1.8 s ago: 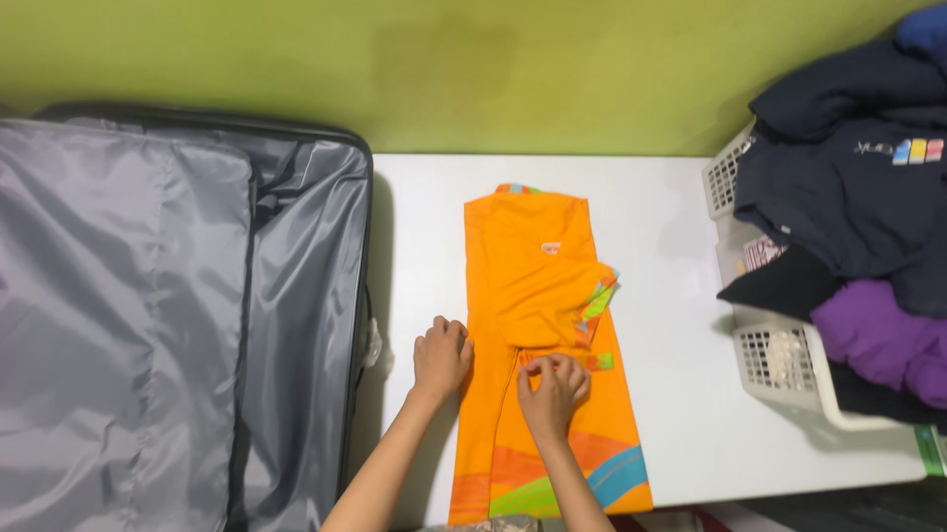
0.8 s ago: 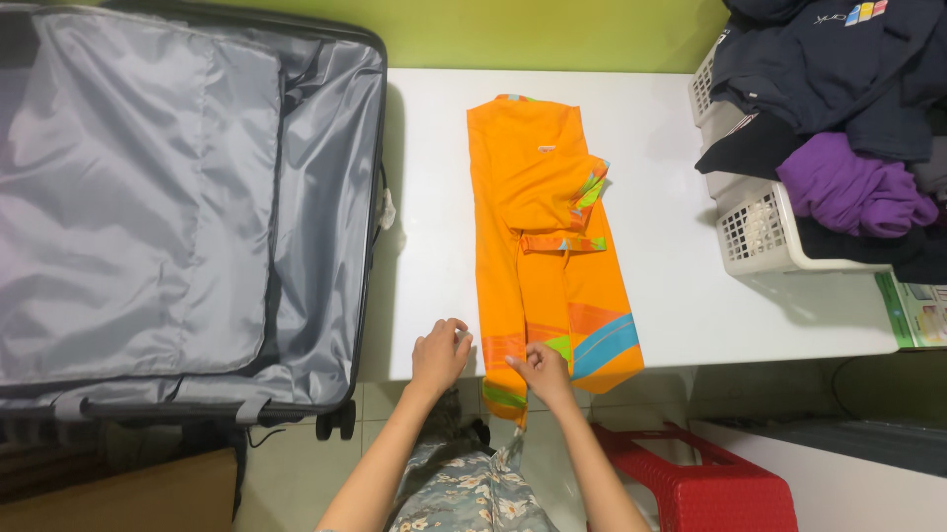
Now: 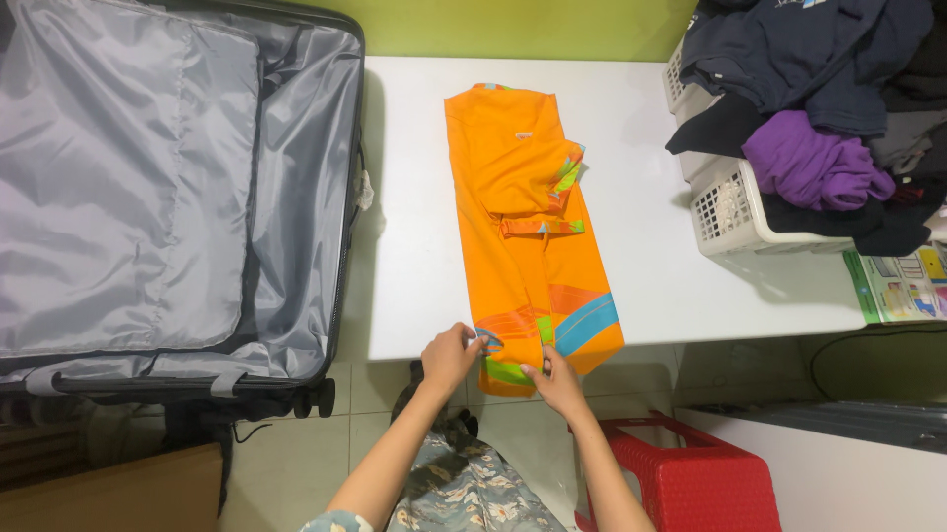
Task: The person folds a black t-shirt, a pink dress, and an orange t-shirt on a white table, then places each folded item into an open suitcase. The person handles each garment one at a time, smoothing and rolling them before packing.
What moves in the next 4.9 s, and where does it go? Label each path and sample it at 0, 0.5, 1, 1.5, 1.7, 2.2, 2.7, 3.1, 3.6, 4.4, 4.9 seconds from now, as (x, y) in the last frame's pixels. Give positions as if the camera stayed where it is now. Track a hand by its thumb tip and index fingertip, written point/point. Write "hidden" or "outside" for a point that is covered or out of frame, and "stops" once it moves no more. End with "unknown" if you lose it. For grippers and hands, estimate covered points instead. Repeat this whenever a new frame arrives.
left hand: (487, 340)/(469, 343) (477, 335)/(470, 339) (477, 335)/(471, 338) (476, 333)/(468, 335) (479, 333)/(471, 335) (479, 331)/(471, 334) (488, 314)/(480, 300) (483, 277)/(485, 256) (477, 249)/(473, 225) (470, 212)/(463, 208) (463, 176)/(467, 157)
right hand: (522, 366)/(530, 356) (538, 384)/(541, 383) (516, 420)/(519, 406) (556, 425)/(558, 410) (569, 409)/(569, 400) (575, 402)/(569, 396) (551, 393)/(564, 384) (529, 318)/(546, 309) (541, 300)/(550, 296) (558, 207)/(580, 194) (573, 171)/(578, 173)

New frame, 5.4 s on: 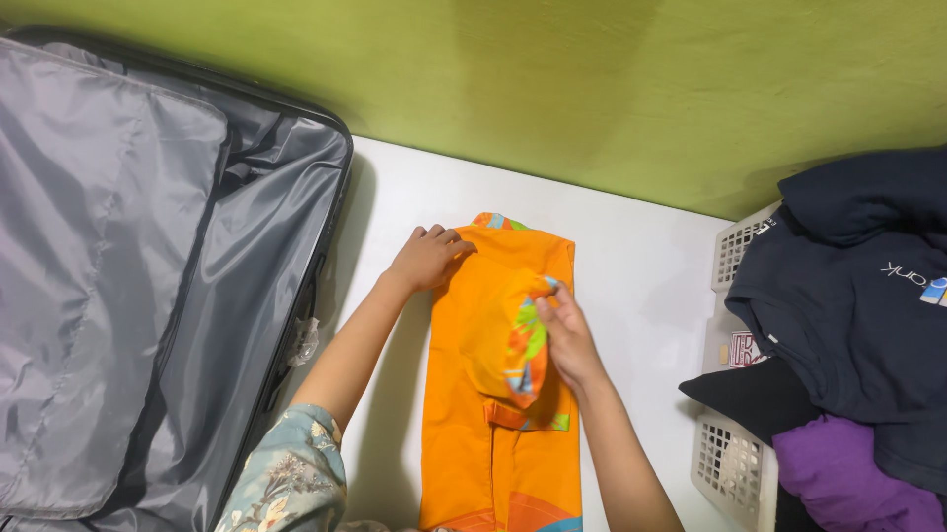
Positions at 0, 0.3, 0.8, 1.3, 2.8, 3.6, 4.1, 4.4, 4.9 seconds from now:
orange t-shirt: (500, 378) (503, 379) (504, 378) (502, 374) (509, 373) (517, 389) (523, 381) (517, 368) (511, 384)
left hand: (451, 265)/(467, 250) (453, 253)/(455, 242) (454, 252)/(451, 246) (458, 249)/(451, 238) (481, 394)/(482, 348) (484, 451)/(469, 406) outside/(450, 521) (463, 521)/(442, 481) (433, 513)/(430, 513)
right hand: (539, 299)/(534, 284) (530, 294)/(523, 274) (604, 313)/(604, 311) (460, 399)/(460, 395) (531, 430)/(541, 433) outside outside outside outside/(538, 506)

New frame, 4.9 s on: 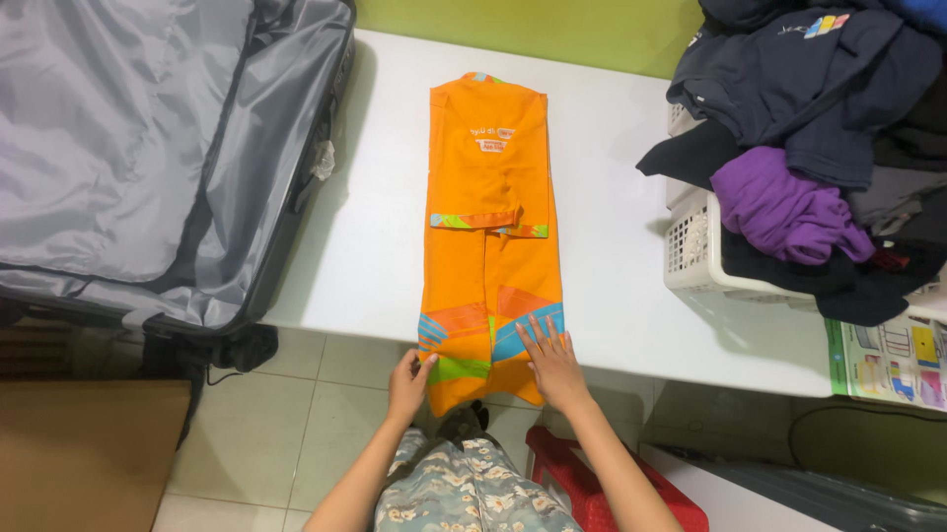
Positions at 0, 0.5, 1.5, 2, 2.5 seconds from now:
orange t-shirt: (490, 236) (484, 239) (482, 261) (485, 224) (490, 207)
left hand: (433, 358)/(431, 363) (431, 380)/(435, 378) (426, 390)/(420, 359) (417, 295)/(442, 272) (437, 165)/(452, 163)
right hand: (530, 366)/(520, 327) (517, 369)/(519, 347) (548, 408)/(558, 376) (581, 302)/(577, 286) (588, 191)/(589, 182)

